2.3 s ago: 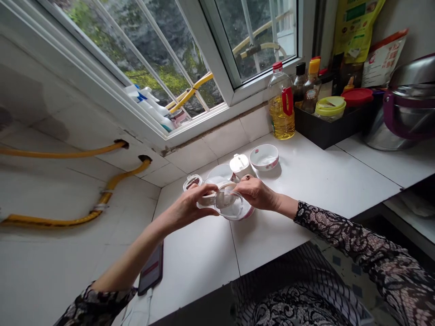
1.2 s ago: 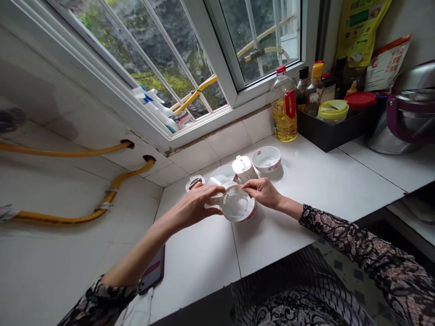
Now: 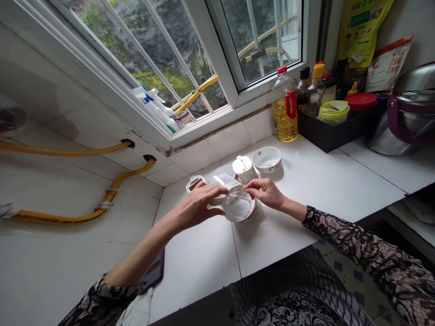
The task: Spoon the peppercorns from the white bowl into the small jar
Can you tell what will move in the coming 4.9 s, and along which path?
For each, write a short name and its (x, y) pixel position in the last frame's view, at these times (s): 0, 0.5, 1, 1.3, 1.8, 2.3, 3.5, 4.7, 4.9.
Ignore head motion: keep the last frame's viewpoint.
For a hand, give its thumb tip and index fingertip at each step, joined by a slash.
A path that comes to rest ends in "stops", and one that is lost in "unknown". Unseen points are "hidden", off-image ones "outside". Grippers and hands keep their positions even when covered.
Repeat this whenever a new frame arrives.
clear plastic jar with cream rim and flip lid: (228, 193) (225, 187) (224, 181) (224, 182) (224, 184) (227, 193) (230, 194) (231, 198) (227, 189)
small white plastic spoon: (240, 191) (247, 198) (244, 200) (245, 199) (246, 205) hidden hidden hidden hidden
left hand: (225, 208)/(228, 195) (224, 208)/(231, 201) (220, 200)/(231, 199) (216, 197)/(230, 198) (217, 199)/(236, 197) (225, 211)/(243, 212) (234, 214)/(253, 204) (234, 213)/(250, 203) (234, 211)/(246, 201)
right hand: (246, 189)/(244, 194) (259, 198)/(254, 203) (251, 205)/(250, 204) (250, 203)/(250, 207) (252, 214)/(251, 221) (262, 220)/(259, 225) (184, 177)/(212, 180) (186, 188)/(217, 190) (212, 127)/(217, 148)

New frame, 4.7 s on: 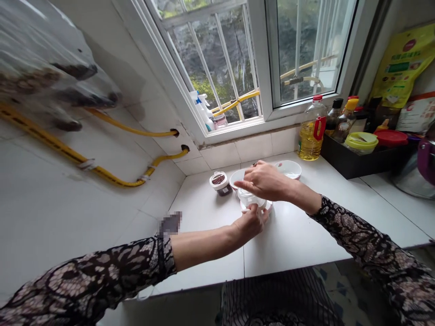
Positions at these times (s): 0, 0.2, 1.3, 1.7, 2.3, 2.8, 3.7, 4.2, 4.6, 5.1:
clear plastic jar with cream rim and flip lid: (251, 198) (250, 190) (244, 187) (242, 186) (233, 181) (231, 182) (225, 212) (228, 212) (227, 211) (224, 213)
white bowl of white granules: (265, 208) (265, 208) (265, 208) (265, 208) (265, 208) (265, 208) (265, 208) (265, 208) (265, 208) (257, 201)
left hand: (252, 213)/(266, 207) (252, 211)/(264, 205) (249, 206)/(260, 203) (245, 204)/(257, 203) (232, 193)/(247, 188) (241, 188)/(240, 175) (209, 219)/(208, 202) (214, 211)/(221, 193) (211, 211)/(223, 195) (209, 210)/(218, 195)
right hand: (232, 178)/(247, 187) (262, 135)/(254, 152) (249, 151)/(250, 170) (255, 152)/(253, 172) (274, 154)/(269, 168) (283, 162)/(278, 171) (278, 170)/(275, 177) (275, 174)/(274, 179) (272, 175)/(272, 180) (264, 186)/(265, 189)

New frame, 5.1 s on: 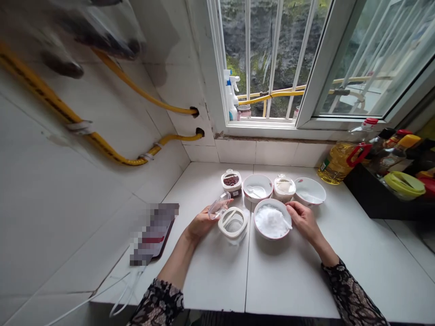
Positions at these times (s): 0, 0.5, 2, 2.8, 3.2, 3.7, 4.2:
clear plastic jar with cream rim and flip lid: (234, 225) (231, 223) (244, 226) (246, 222) (246, 225) (246, 221) (248, 216)
white bowl of white granules: (273, 220) (274, 225) (278, 244) stops
left hand: (218, 218)/(229, 202) (222, 209)/(229, 199) (236, 207)/(242, 199) (237, 202)/(242, 197) (237, 204)/(244, 202) (237, 203)/(243, 199) (240, 198)/(245, 195)
right hand: (285, 206)/(283, 208) (288, 219)/(279, 213) (285, 229)/(277, 224) (291, 229)/(281, 224) (289, 224)/(280, 222) (288, 224)/(278, 220) (285, 222)/(277, 219)

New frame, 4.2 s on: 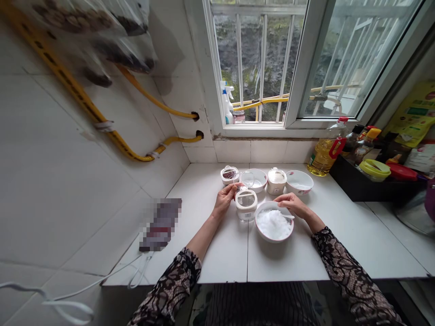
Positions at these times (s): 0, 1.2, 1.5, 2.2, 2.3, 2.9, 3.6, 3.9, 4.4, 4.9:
small white plastic spoon: (287, 216) (275, 206) (276, 204) (276, 203) (277, 202) (277, 213) (282, 202) stops
left hand: (238, 186)/(243, 185) (273, 245)/(278, 245) (273, 245)/(276, 246) (271, 245)/(278, 242) stops
right hand: (278, 206)/(272, 205) (280, 203)/(284, 210) (281, 199)/(276, 201) (286, 195)/(282, 199) (286, 197)/(282, 201) (288, 206)/(282, 210) (295, 197)/(287, 200) (291, 195)/(285, 198) (286, 192)/(283, 197) (287, 194)/(284, 197)

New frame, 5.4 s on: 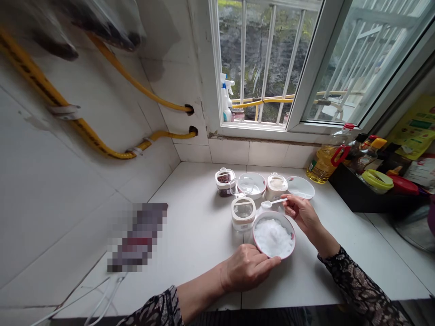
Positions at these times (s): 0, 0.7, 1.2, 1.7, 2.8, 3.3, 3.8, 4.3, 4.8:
small white plastic spoon: (273, 203) (257, 205) (280, 225) (278, 212) (272, 208) (251, 210) (275, 211) stops
left hand: (268, 262)/(279, 262) (270, 263)/(280, 260) (269, 263)/(279, 260) (268, 263)/(280, 260) (269, 262)/(279, 261) (269, 264)/(281, 259) (268, 264)/(279, 260) (270, 265)/(281, 265) outside
right hand: (285, 197)/(280, 198) (274, 199)/(267, 201) (285, 207)/(283, 215) (286, 202)/(283, 207) (280, 199)/(276, 201) (268, 208)/(260, 212) (284, 203)/(280, 209) (285, 200)/(282, 205) (281, 200)/(280, 204)

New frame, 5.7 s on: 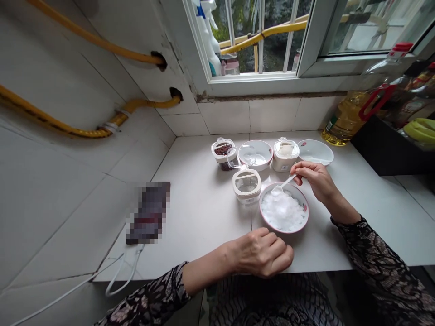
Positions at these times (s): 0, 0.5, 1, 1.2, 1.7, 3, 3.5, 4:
small white plastic spoon: (285, 184) (284, 183) (284, 183) (283, 184) (276, 178) (288, 185) (287, 186) (274, 176)
left hand: (286, 253)/(285, 251) (260, 225)/(268, 217) (237, 204)/(251, 190) (234, 198)/(242, 188) (268, 229)/(275, 226) (266, 231)/(275, 230) stops

